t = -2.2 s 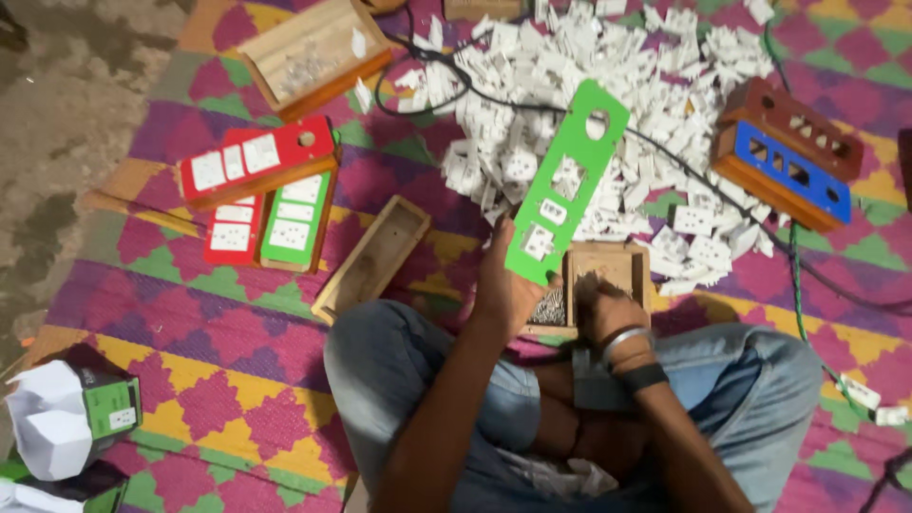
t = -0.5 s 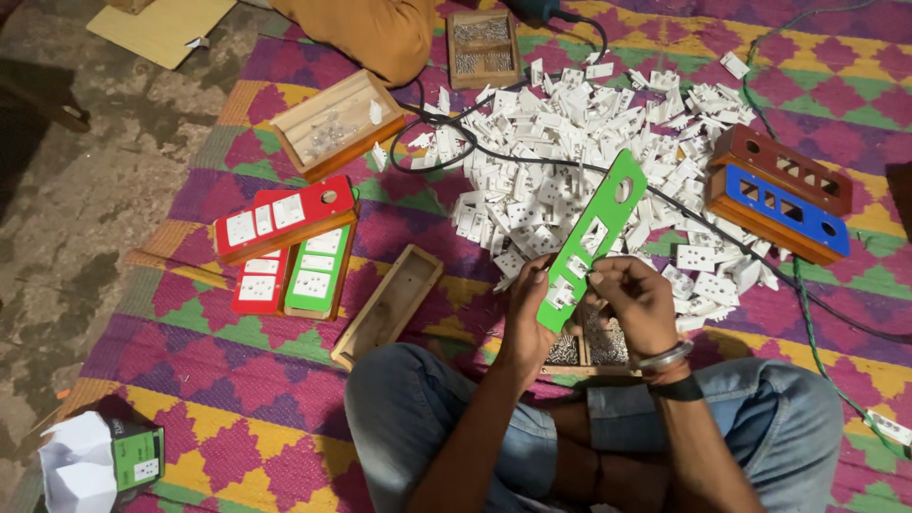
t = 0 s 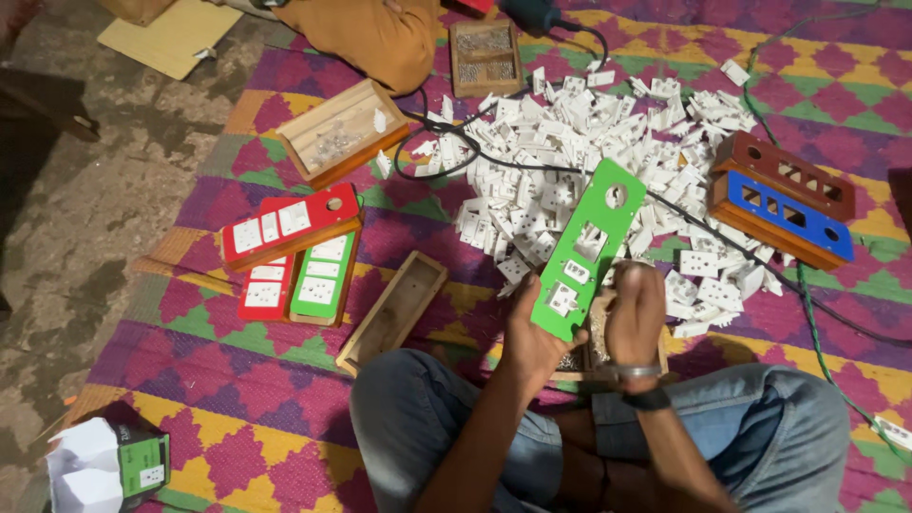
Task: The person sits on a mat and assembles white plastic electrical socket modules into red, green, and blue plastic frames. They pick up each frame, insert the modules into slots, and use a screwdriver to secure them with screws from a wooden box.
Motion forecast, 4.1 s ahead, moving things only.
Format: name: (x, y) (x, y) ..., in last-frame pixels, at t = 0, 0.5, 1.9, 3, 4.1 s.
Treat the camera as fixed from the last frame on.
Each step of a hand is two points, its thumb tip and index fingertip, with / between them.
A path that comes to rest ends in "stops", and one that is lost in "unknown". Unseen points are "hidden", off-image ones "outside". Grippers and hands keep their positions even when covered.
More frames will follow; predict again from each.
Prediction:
green plastic faceplate: (587, 249) (571, 247) (619, 266) (631, 258) (582, 292)
left hand: (530, 276)/(565, 270) (523, 275)/(556, 270) (579, 289)/(592, 276) (602, 325)/(594, 277) (554, 341)/(540, 272)
right hand: (624, 270)/(613, 272) (621, 309)/(613, 298) (614, 283)/(618, 278) (653, 260)/(648, 260) (699, 305)/(706, 292)

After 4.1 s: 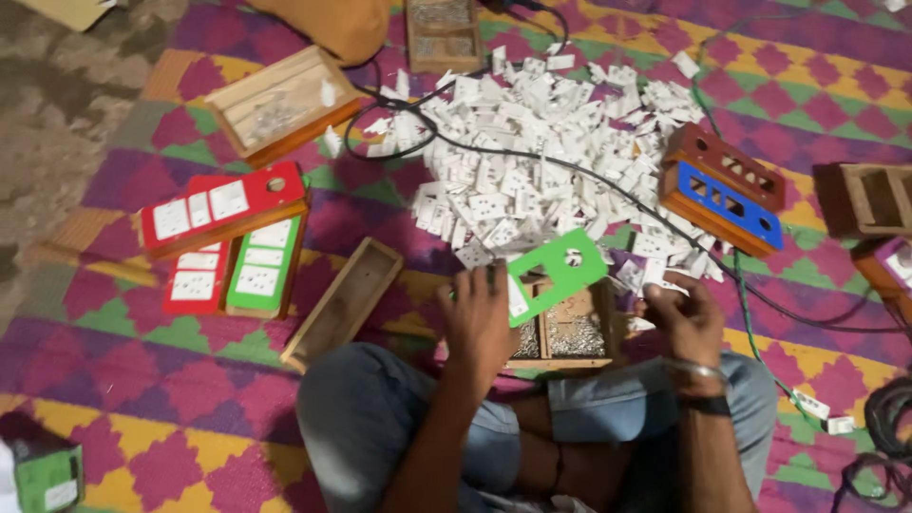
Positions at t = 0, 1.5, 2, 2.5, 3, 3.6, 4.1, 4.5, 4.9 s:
green plastic faceplate: (539, 279) (558, 275) (575, 281) (562, 283) (542, 266) (545, 268) (552, 271) (550, 267) (559, 270)
white switch module: (653, 272) (545, 283) (564, 287) (553, 288) (531, 271) (537, 273) (544, 276) (541, 274) (550, 276)
white switch module: hidden (625, 310) (584, 279) (569, 277) (545, 262) (551, 263) (558, 267) (555, 264) (563, 266)
left hand: (511, 328)/(498, 259) (519, 324)/(511, 255) (545, 320)/(533, 255) (534, 321)/(524, 256) (511, 304)/(499, 246) (516, 310)/(504, 248) (519, 316)/(512, 249) (518, 313)/(508, 251) (533, 314)/(514, 255)
right hand: (647, 290)/(653, 278) (618, 326)/(631, 290) (596, 286)/(598, 279) (583, 290)/(583, 282) (513, 343)/(518, 328) (584, 305)/(583, 295) (577, 280)/(582, 277) stops

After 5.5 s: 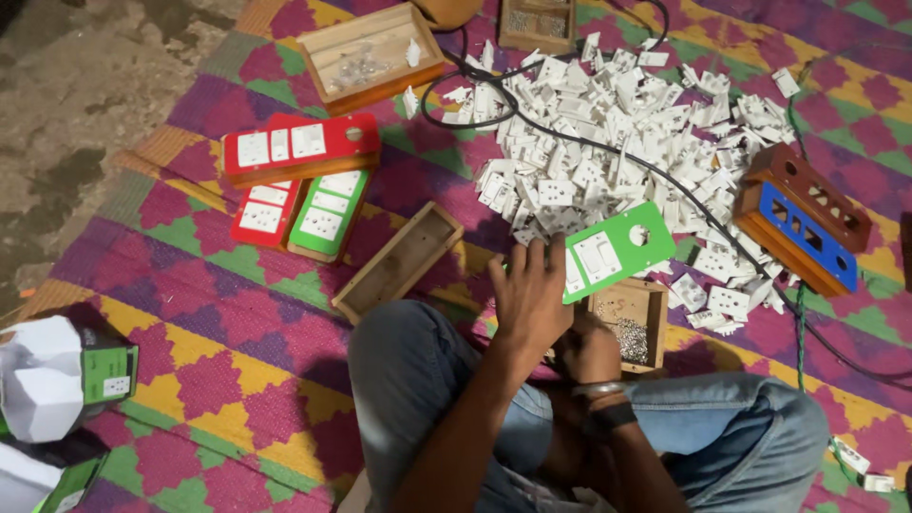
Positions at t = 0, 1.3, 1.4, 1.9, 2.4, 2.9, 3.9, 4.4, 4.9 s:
green plastic faceplate: (598, 256) (612, 273) (620, 275) (588, 245) (604, 261) (613, 278) (619, 290) (619, 297) (597, 247)
white switch module: (590, 261) (600, 277) (608, 281) (578, 249) (593, 266) (604, 281) (617, 292) (617, 299) (588, 253)
white switch module: (606, 252) (616, 270) (623, 272) (592, 239) (608, 258) (619, 274) (633, 289) (633, 294) (603, 244)
left hand: (562, 295)/(558, 233) (586, 314)/(574, 246) (590, 323)/(597, 253) (563, 305)/(550, 222) (567, 310)/(569, 231) (563, 313)/(588, 249) (577, 323)/(600, 257) (577, 328)/(599, 264) (557, 294)/(559, 222)
right hand: (562, 330)/(565, 320) (641, 281)/(635, 280) (654, 278)/(647, 283) (554, 325)/(567, 311) (543, 324)/(557, 313) (639, 294)/(639, 289) (642, 276)/(631, 261) (630, 280)/(624, 269) (550, 332)/(561, 320)

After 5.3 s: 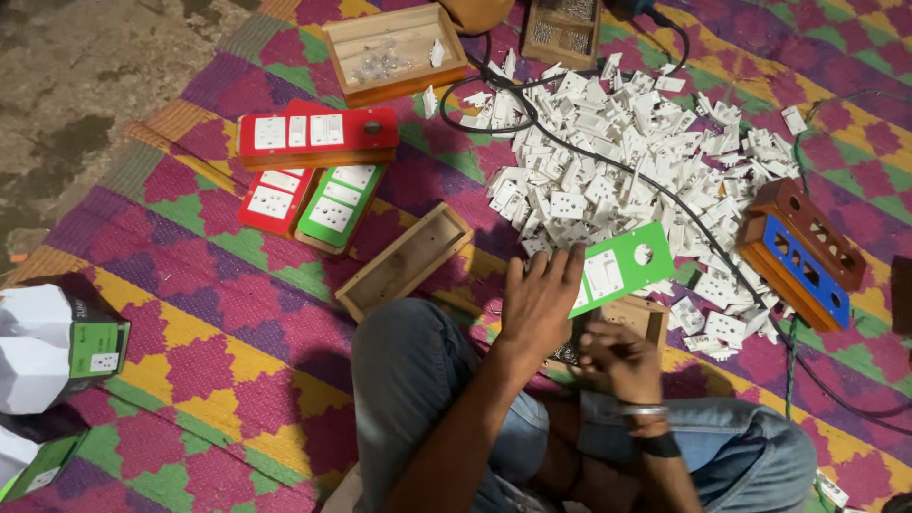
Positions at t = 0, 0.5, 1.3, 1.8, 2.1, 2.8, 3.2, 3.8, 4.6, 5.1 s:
green plastic faceplate: (601, 274) (614, 287) (633, 295) (596, 271) (596, 273) (602, 279) (603, 281) (604, 281) (609, 282) (597, 269)
white switch module: (596, 276) (608, 294) (602, 282) (598, 273) (597, 275) (604, 281) (605, 284) (606, 284) (611, 284) (601, 266)
left hand: (559, 311)/(577, 244) (568, 314)/(597, 256) (597, 365)/(644, 303) (560, 306)/(604, 284) (545, 297)/(590, 289) (559, 309)/(602, 299) (565, 314)/(608, 303) (567, 318)/(597, 311) (571, 315)/(602, 305) (556, 291)/(598, 278)
right hand: (591, 338)/(589, 328) (625, 283)/(619, 275) (674, 286)/(676, 276) (600, 347)/(605, 338) (579, 345)/(580, 324) (630, 313)/(624, 311) (632, 289)/(625, 289) (633, 284)/(631, 284) (639, 278)/(640, 291) (677, 319)/(662, 271)

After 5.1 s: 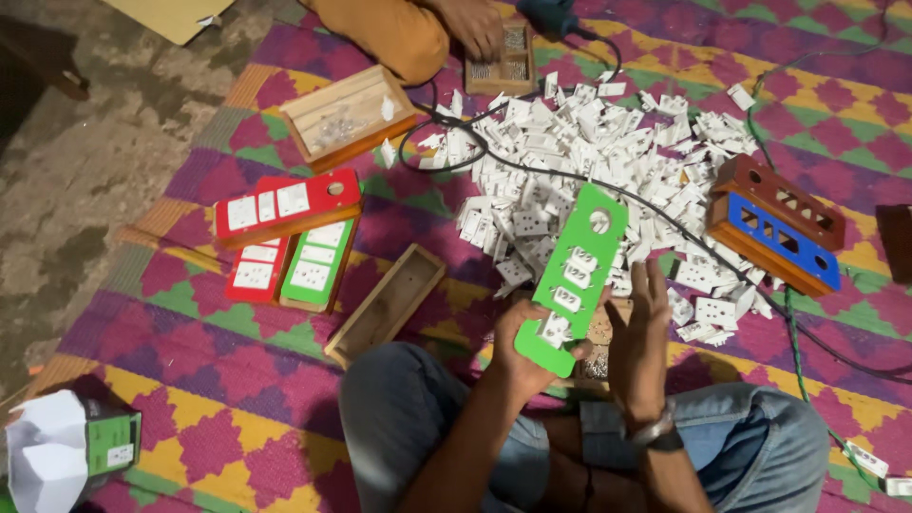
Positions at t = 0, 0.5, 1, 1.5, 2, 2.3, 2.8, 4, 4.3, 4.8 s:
green plastic faceplate: (573, 278) (564, 271) (582, 276) (584, 273) (587, 275) (586, 275) (565, 274) (601, 283) stops
white switch module: (576, 275) (566, 266) (586, 275) (588, 271) (592, 276) (589, 275) (569, 268) (607, 284) stops
white switch module: (583, 261) (572, 250) (593, 259) (595, 255) (598, 262) (596, 261) (573, 253) (615, 269) stops
left hand: (537, 307)/(576, 287) (534, 301)/(572, 270) (546, 308)/(579, 290) (552, 310)/(583, 294) (560, 318)/(592, 301) (560, 317)/(591, 299) (539, 302)/(568, 285) (582, 329)/(597, 271) stops
right hand: (659, 313)/(641, 266) (646, 324)/(625, 319) (584, 351)/(596, 354) (605, 332)/(600, 326) (617, 288)/(610, 290) (612, 288)/(607, 288) (633, 307)/(615, 278) (590, 360)/(596, 344) (593, 351)/(596, 335) (592, 350)/(597, 335)

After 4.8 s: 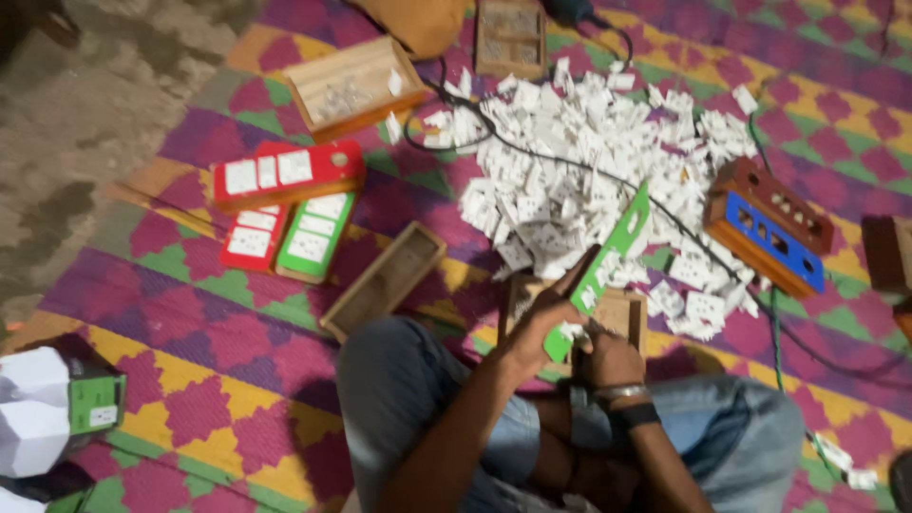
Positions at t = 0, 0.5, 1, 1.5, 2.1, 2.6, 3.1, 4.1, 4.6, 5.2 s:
green plastic faceplate: (600, 272) (608, 280) (613, 279) (607, 280) (617, 288) (617, 292) (602, 273) (614, 284) stops
left hand: (579, 317)/(596, 256) (584, 325)/(606, 261) (590, 328)/(608, 261) (590, 326)/(606, 259) (599, 335)/(617, 267) (601, 333)/(619, 263) (586, 309)/(599, 264) (600, 322)/(611, 283) stops
right hand: (580, 341)/(586, 326) (649, 285)/(649, 278) (642, 268)/(638, 262) (629, 266)/(633, 261) (653, 260)/(653, 264) (652, 257)/(661, 263) (609, 336)/(617, 330) (635, 286)/(633, 276) (625, 283)/(631, 275) (637, 285)/(639, 275)

